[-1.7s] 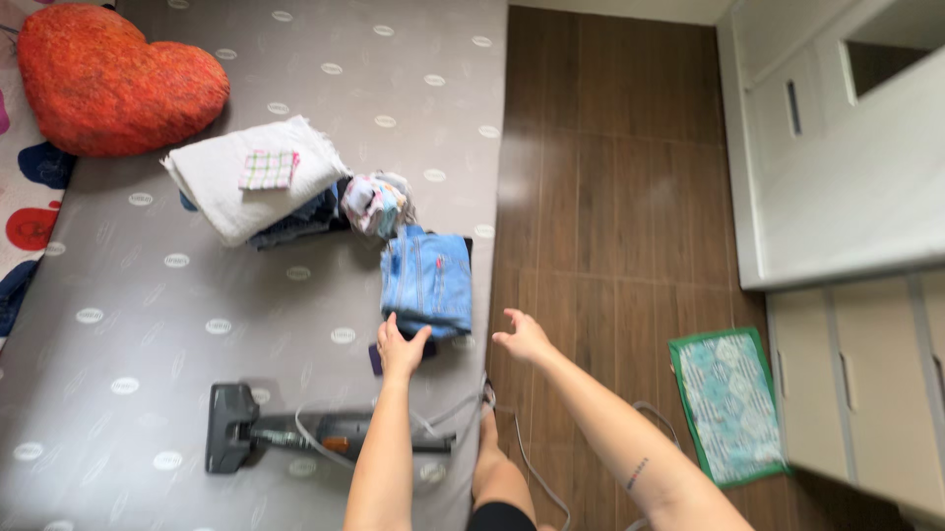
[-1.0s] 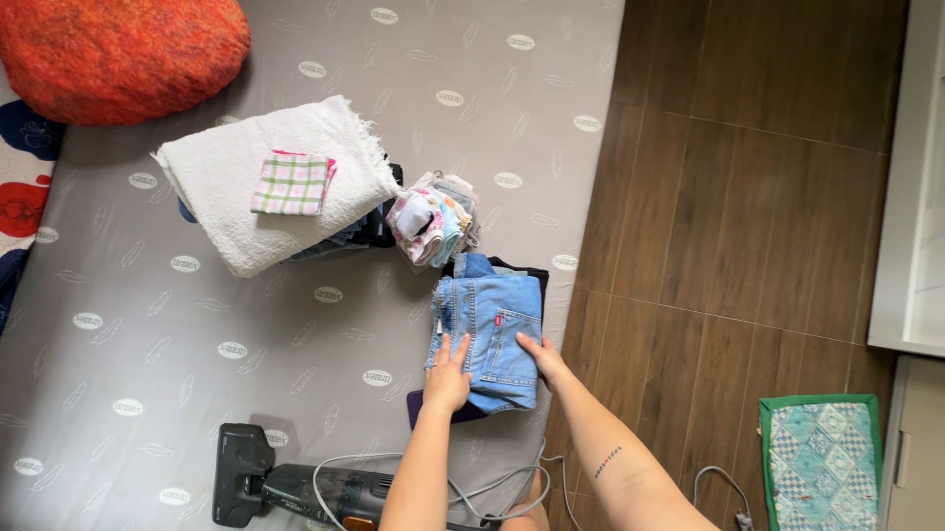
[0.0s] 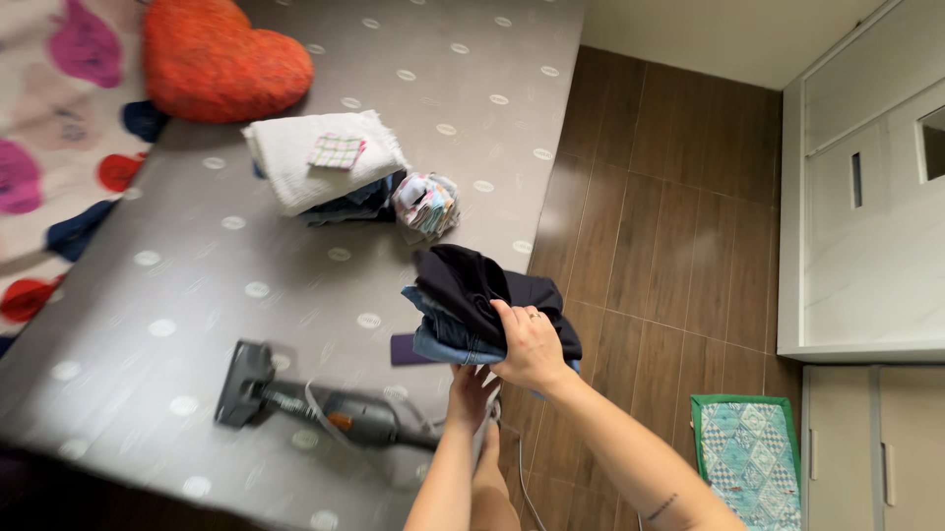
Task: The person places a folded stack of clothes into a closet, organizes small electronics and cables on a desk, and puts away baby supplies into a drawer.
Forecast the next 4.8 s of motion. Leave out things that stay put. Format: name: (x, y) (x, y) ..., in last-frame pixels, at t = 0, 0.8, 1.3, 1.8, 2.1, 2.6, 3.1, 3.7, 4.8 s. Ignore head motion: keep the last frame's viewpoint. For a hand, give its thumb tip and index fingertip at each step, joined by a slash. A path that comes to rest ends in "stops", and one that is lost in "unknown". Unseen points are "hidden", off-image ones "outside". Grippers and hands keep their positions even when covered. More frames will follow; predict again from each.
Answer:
folded stack of denim and dark clothes: (480, 307) (87, 520) outside outside outside outside outside outside outside
left hand: (469, 364)/(465, 345) outside/(150, 465) outside outside outside unknown
right hand: (496, 358)/(496, 300) outside unknown

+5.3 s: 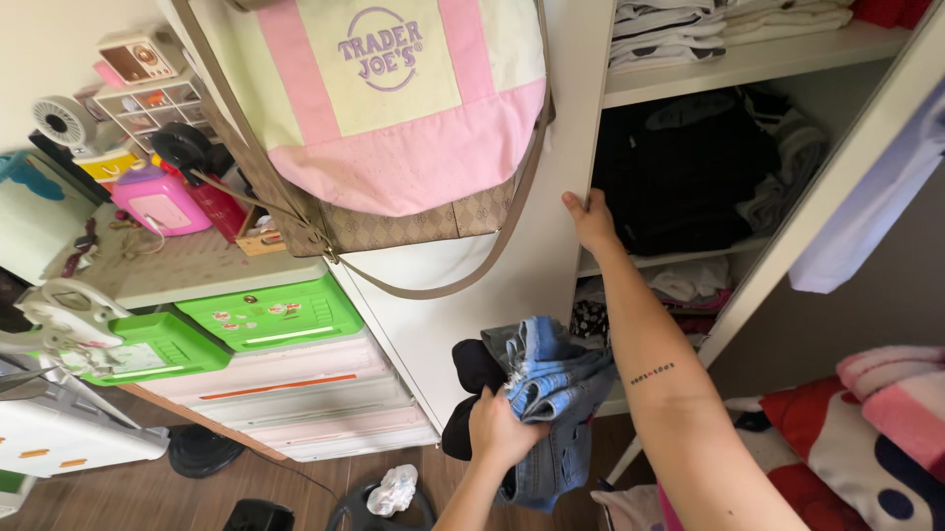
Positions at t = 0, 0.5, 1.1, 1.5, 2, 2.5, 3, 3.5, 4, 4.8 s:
folded stack of denim and dark clothes: (539, 406) (562, 506) outside outside (560, 445) (541, 365) (524, 337) (511, 343) (518, 309) (518, 309)
plain white closet door: (487, 273) (505, 322) (292, 319) (375, 318) (375, 318) (375, 318) (375, 318) (375, 318) (375, 318) (412, 323)
left hand: (547, 428)/(523, 398) (576, 524)/(554, 476) outside outside/(526, 526) (521, 444)/(520, 409) (517, 372)/(508, 360) (544, 361)/(526, 318) (523, 366)/(515, 336) (514, 410)/(498, 379) (487, 491)/(453, 456)
right hand: (564, 191)/(585, 189) (580, 283)/(602, 277) (363, 508)/(390, 497) (462, 480)/(466, 452) (633, 401)/(603, 403) (581, 367)/(589, 345) (543, 324)/(551, 296) (543, 372)/(531, 336) (506, 432)/(497, 395) (465, 509)/(457, 456)

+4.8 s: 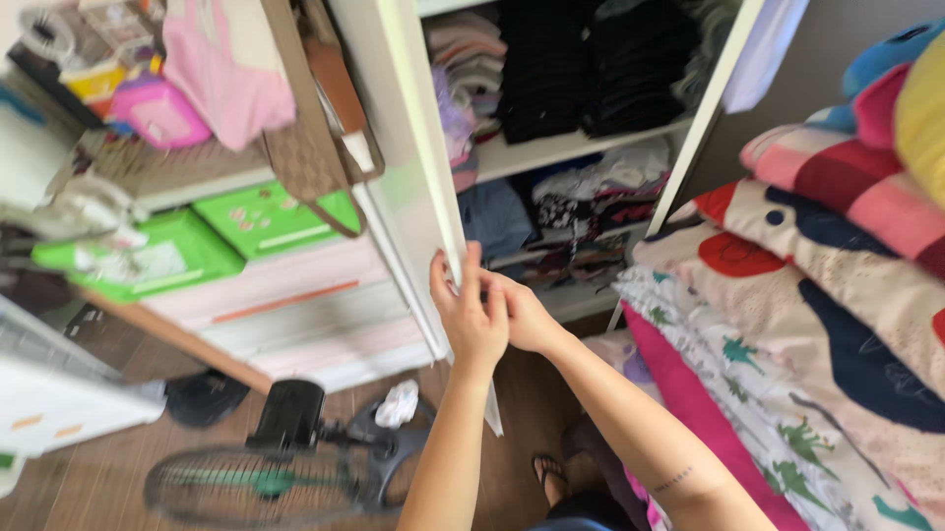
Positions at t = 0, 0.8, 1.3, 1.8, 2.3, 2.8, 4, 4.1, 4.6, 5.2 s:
white closet door with black handle: (706, 111) (670, 79) (629, 148) (615, 154) (610, 151) (612, 150) (624, 155) (622, 158) (617, 143) (605, 214)
plain white closet door: (413, 177) (500, 144) (489, 165) (492, 159) (494, 161) (496, 172) (501, 170) (498, 173) (459, 223) (467, 224)
left hand: (494, 282)/(465, 247) (560, 142)/(575, 92) (571, 109)/(587, 37) (550, 97)/(563, 35) (550, 97)/(563, 32) (545, 95)/(562, 34) (558, 112)/(576, 38) (560, 113)/(576, 39) (526, 189)/(535, 145) (404, 358)/(386, 346)
right hand: (476, 309)/(465, 272) (621, 165)/(657, 121) (582, 194)/(595, 176) (558, 171)/(562, 182) (555, 163)/(560, 176) (557, 168)/(564, 174) (557, 169)/(571, 169) (558, 171)/(573, 170) (568, 174)/(584, 174) (437, 335)/(431, 311)

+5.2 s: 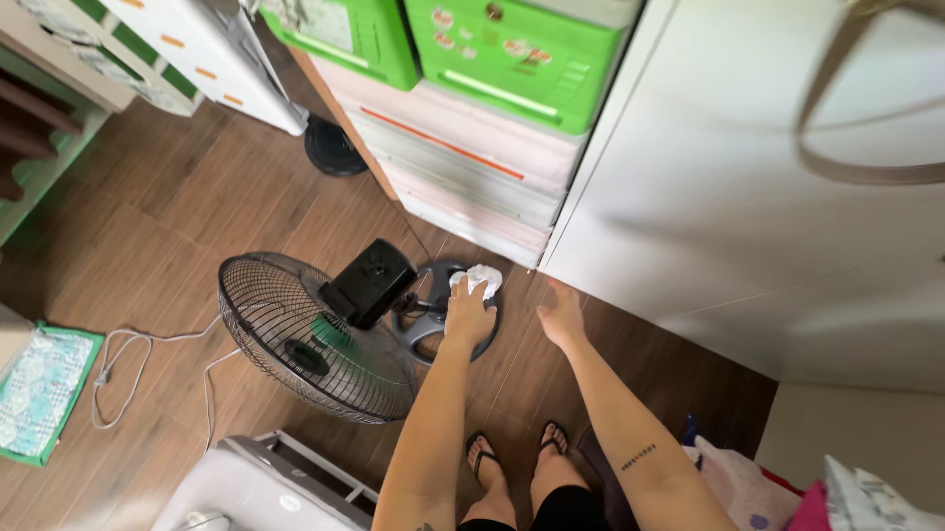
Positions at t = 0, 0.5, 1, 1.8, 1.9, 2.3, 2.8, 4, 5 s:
black standing fan: (337, 324) (337, 324) (337, 324) (337, 324) (337, 324) (337, 324) (374, 284) (209, 162) (119, 63)
crumpled white plastic bag bundle: (478, 280) (478, 280) (478, 280) (507, 277) (511, 262) (423, 212) (168, 234) outside outside
left hand: (492, 312)/(484, 283) (505, 342)/(491, 327) (515, 332)/(508, 318) (515, 291)/(504, 278) (515, 282)/(505, 268) (450, 229)/(411, 211) (187, 257)/(120, 238) outside outside
right hand: (541, 307)/(554, 277) (542, 314)/(540, 294) (537, 297)/(527, 282) (529, 289)/(518, 267) (527, 282)/(516, 249) (466, 230)/(469, 188) (398, 248)/(404, 242) (258, 136)/(254, 141) (148, 59)/(148, 54)

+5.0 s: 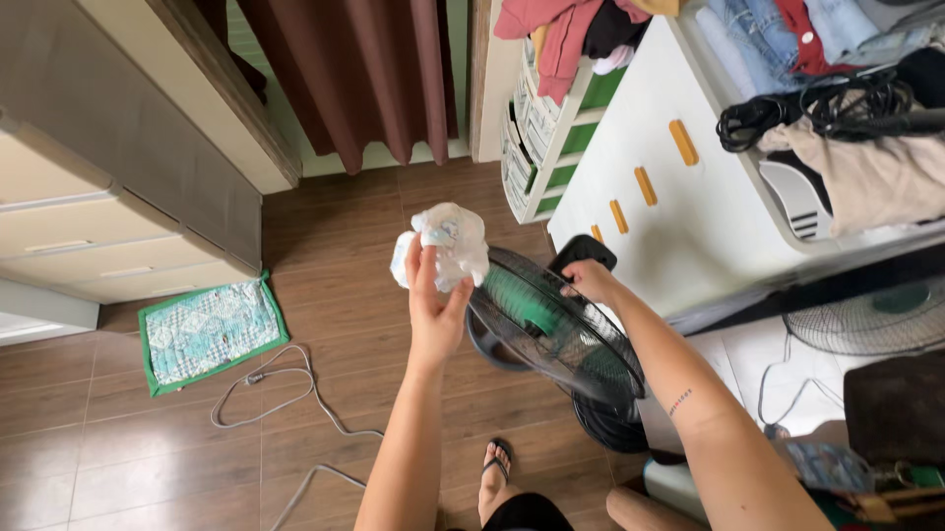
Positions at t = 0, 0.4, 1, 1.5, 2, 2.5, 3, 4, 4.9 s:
black standing fan: (549, 317) (540, 314) (518, 291) (518, 291) (518, 291) (518, 291) hidden hidden hidden
crumpled white plastic bag bundle: (442, 248) (452, 223) (628, 266) (823, 519) outside outside outside outside outside
left hand: (468, 278)/(434, 235) (483, 257)/(452, 208) (592, 291)/(596, 227) (789, 481)/(857, 434) outside outside outside outside outside
right hand: (562, 296)/(564, 283) (545, 290)/(548, 277) (651, 310)/(677, 270) outside outside outside outside outside outside

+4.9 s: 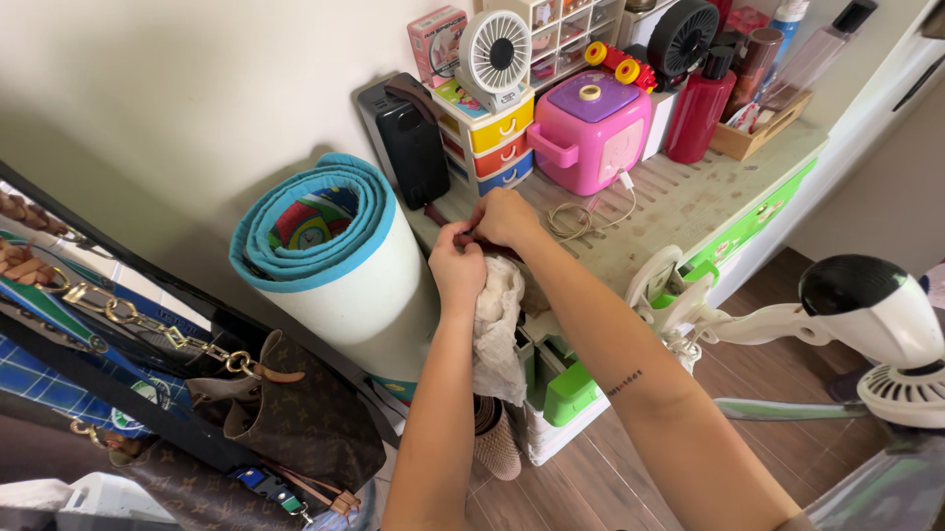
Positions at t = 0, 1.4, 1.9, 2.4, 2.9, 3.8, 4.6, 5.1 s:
crumpled white plastic bag bundle: (499, 324) (504, 327) (498, 330) (497, 328) (496, 330) (512, 335) stops
small pink and silver tube: hidden hidden hidden hidden (528, 224) (532, 245) stops
left hand: (470, 244)/(467, 226) (477, 245)/(471, 227) (470, 244)/(462, 231) (469, 246)/(459, 231) (503, 250)/(495, 220) (527, 255)/(524, 238) stops
right hand: (477, 232)/(476, 222) (526, 220)/(530, 209) (458, 195)/(450, 188) (460, 209)/(457, 207) (512, 238)/(515, 223) (541, 258)/(542, 237) (543, 247)/(542, 232) (544, 238)/(538, 236)

